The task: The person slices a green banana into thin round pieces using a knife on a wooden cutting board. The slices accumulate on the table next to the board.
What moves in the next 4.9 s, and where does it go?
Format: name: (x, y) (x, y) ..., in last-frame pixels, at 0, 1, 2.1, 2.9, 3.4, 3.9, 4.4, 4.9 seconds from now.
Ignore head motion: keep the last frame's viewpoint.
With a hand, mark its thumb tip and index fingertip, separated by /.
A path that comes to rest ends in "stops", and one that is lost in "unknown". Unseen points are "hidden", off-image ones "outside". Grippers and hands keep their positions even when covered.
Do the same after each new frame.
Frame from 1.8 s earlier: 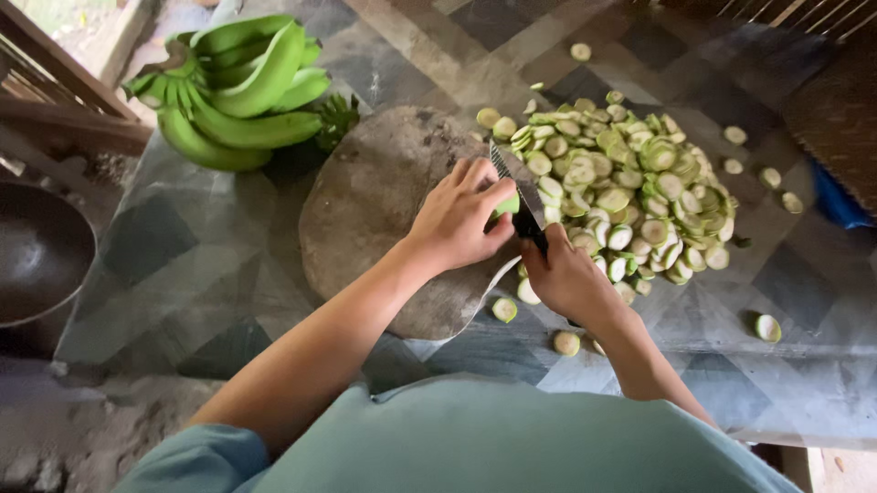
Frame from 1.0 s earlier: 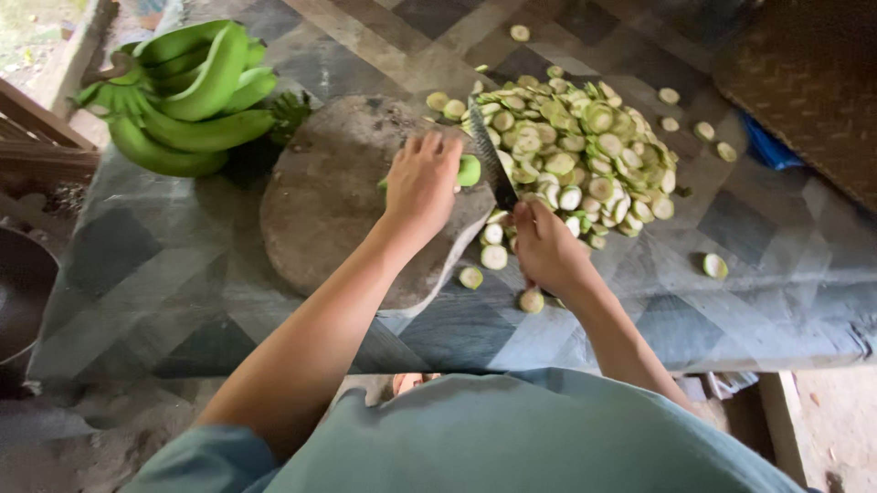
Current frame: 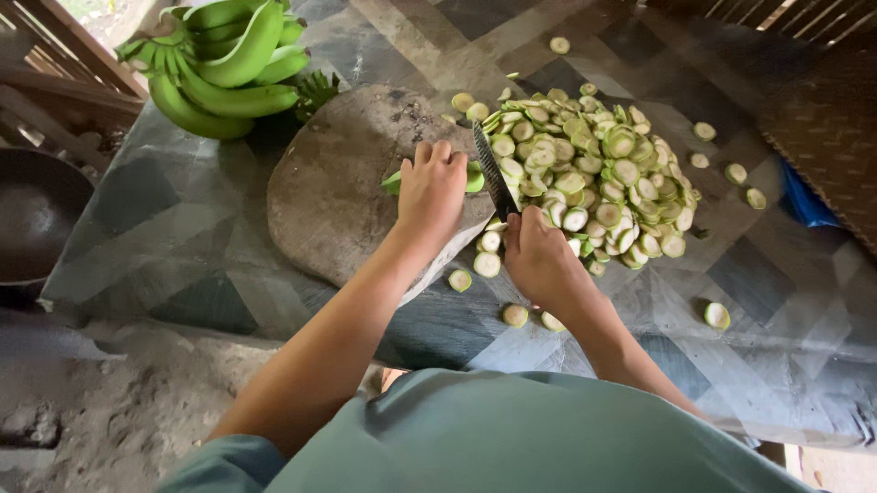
black-handled kitchen knife: (503, 199) (495, 191) (511, 198) (514, 186) (501, 200) (495, 196) (472, 192) (518, 180)
right hand: (508, 218)/(525, 230) (499, 212)/(513, 225) (521, 215)/(537, 225) (509, 201)/(526, 208) (504, 222)/(526, 227) (497, 220)/(519, 220) (473, 217)/(494, 215) (516, 200)/(536, 208)

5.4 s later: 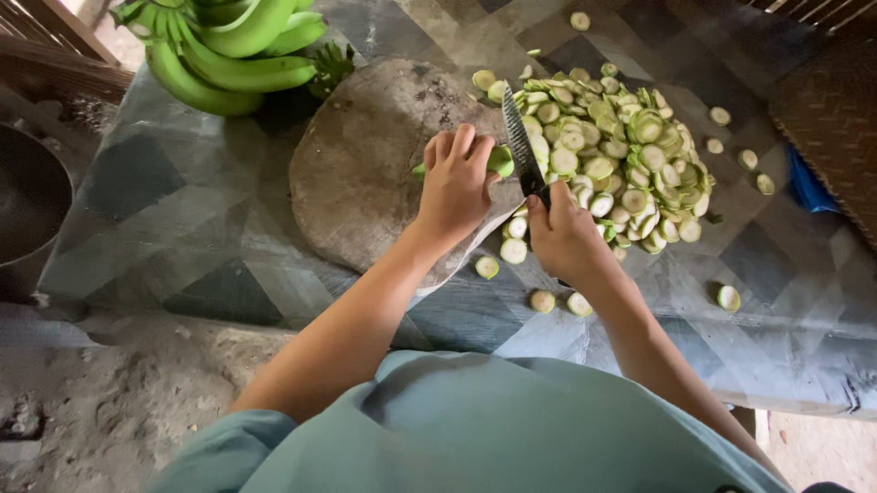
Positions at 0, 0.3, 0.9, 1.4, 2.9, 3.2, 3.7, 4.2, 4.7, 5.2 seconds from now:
black-handled kitchen knife: (530, 175) (533, 182) (535, 189) (503, 185) (502, 180) (504, 176) (520, 175) (521, 182) (503, 187) (514, 178)
left hand: (495, 175)/(493, 146) (494, 175)/(493, 148) (489, 178)/(489, 155) (484, 180)/(485, 155) (477, 179)/(478, 149) (480, 178)/(481, 149) (480, 178)/(479, 152) stops
right hand: (529, 199)/(546, 201) (530, 206)/(550, 211) (542, 214)/(557, 222) (506, 206)/(520, 197) (505, 203)/(519, 200) (510, 199)/(528, 195) (520, 197)/(536, 199) (522, 205)/(539, 206) (499, 211)/(511, 210) (517, 203)/(535, 207)

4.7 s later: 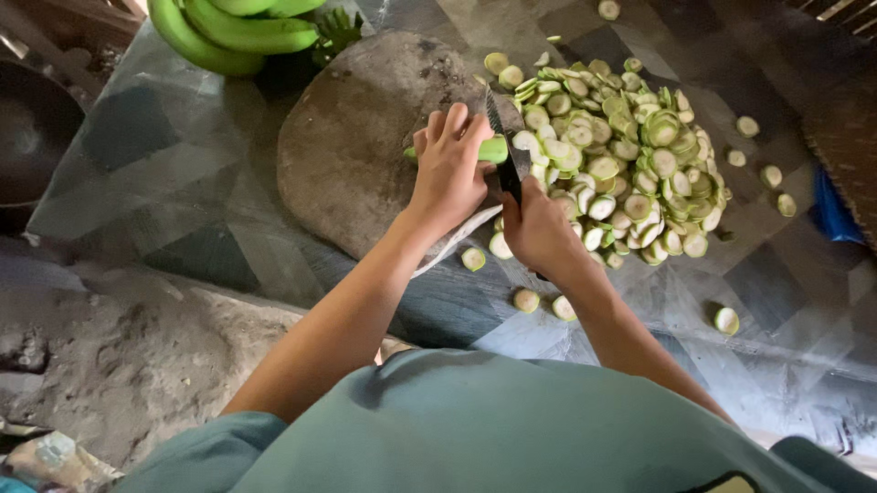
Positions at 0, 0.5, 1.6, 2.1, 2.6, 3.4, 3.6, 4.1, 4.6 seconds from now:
black-handled kitchen knife: (508, 174) (521, 165) (528, 165) (519, 163) (516, 164) (503, 174) (501, 174) (510, 186) (517, 177)
right hand: (503, 198)/(515, 199) (521, 191)/(539, 197) (524, 185)/(544, 190) (520, 189)/(537, 202) (515, 191)/(537, 194) (505, 199)/(523, 194) (508, 202)/(524, 199) (516, 214)/(536, 215) (522, 203)/(544, 207)

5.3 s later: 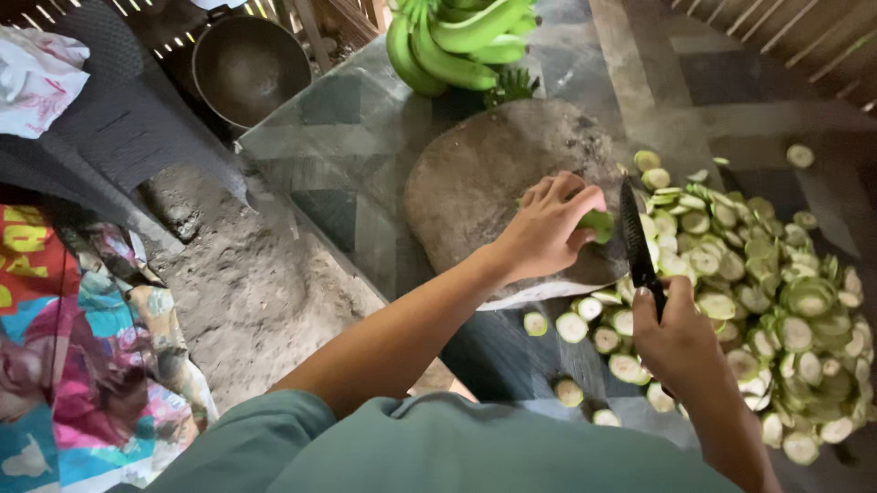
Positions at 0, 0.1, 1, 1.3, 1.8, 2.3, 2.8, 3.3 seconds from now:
black-handled kitchen knife: (643, 270) (649, 259) (662, 224) (642, 244) (633, 259) (630, 261) (625, 254) (609, 261)
right hand: (642, 290)/(660, 291) (646, 286)/(666, 284) (657, 243)/(675, 239) (628, 263)/(651, 266) (621, 277)/(642, 288) (623, 281)/(637, 295) (619, 277)/(634, 290) (605, 280)/(619, 291)

